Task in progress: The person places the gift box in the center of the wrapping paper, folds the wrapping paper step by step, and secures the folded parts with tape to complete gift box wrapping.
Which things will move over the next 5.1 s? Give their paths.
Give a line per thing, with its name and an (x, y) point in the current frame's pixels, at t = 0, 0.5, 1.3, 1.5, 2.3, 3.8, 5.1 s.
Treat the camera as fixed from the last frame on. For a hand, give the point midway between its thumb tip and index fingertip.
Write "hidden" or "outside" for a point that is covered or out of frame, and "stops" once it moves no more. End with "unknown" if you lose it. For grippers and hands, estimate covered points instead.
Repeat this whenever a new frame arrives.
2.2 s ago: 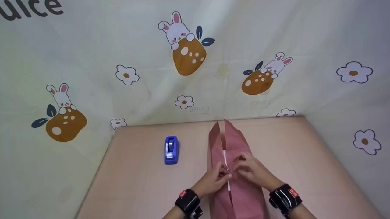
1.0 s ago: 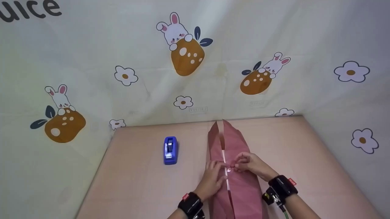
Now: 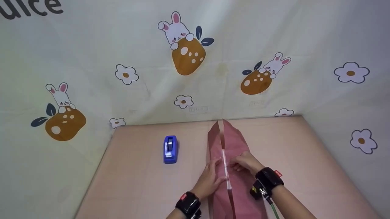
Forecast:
left hand: (222, 168) (223, 172) (224, 167) (226, 165) (226, 165) (223, 164) (218, 208)
right hand: (228, 167) (229, 167) (229, 166) (228, 166) (228, 167) (232, 170) (249, 210)

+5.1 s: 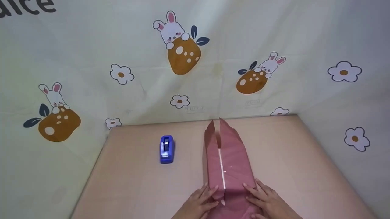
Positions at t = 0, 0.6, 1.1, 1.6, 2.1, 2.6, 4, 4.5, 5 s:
left hand: (214, 207) (221, 212) (220, 212) (214, 181) (213, 194) (211, 202) (222, 201) (220, 204) (217, 201)
right hand: (245, 208) (241, 215) (251, 196) (241, 177) (246, 194) (248, 202) (240, 199) (241, 204) (239, 204)

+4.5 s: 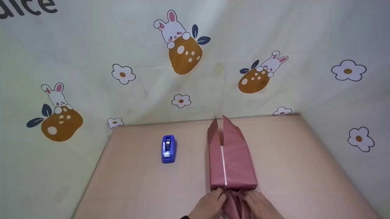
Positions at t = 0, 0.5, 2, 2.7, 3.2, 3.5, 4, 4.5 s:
left hand: (221, 204) (218, 201) (215, 191) (215, 190) (215, 191) (216, 190) (219, 188) (222, 185)
right hand: (243, 204) (240, 204) (243, 200) (250, 196) (249, 195) (250, 194) (246, 189) (245, 185)

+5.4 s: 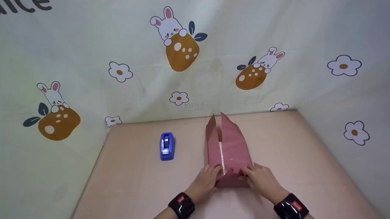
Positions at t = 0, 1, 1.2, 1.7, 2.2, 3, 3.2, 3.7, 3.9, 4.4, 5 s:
left hand: (218, 181) (217, 179) (218, 179) (222, 177) (222, 176) (223, 177) (225, 183) (225, 199) (225, 198) (224, 180) (224, 176)
right hand: (241, 178) (244, 179) (243, 177) (239, 176) (240, 169) (239, 170) (243, 172) (246, 180) (245, 180) stops

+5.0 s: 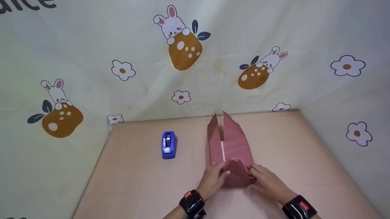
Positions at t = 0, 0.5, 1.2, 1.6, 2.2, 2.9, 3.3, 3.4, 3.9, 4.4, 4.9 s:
left hand: (226, 175) (224, 175) (223, 173) (222, 168) (234, 177) (230, 169) (228, 167) (228, 167) (228, 167) (200, 161) (162, 151)
right hand: (246, 182) (244, 181) (238, 169) (237, 169) (236, 166) (232, 167) (233, 167) stops

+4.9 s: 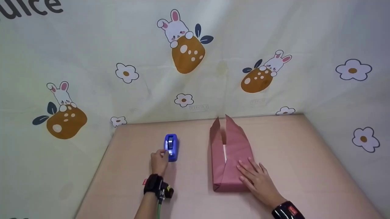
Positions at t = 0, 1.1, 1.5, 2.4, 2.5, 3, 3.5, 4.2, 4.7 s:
piece of clear tape: hidden (169, 156) (170, 158) (169, 159) (169, 160) (169, 160) (169, 161) (187, 160) (227, 168)
left hand: (164, 154) (166, 159) (166, 163) (167, 163) (167, 163) (167, 164) (166, 166) (184, 162) (225, 170)

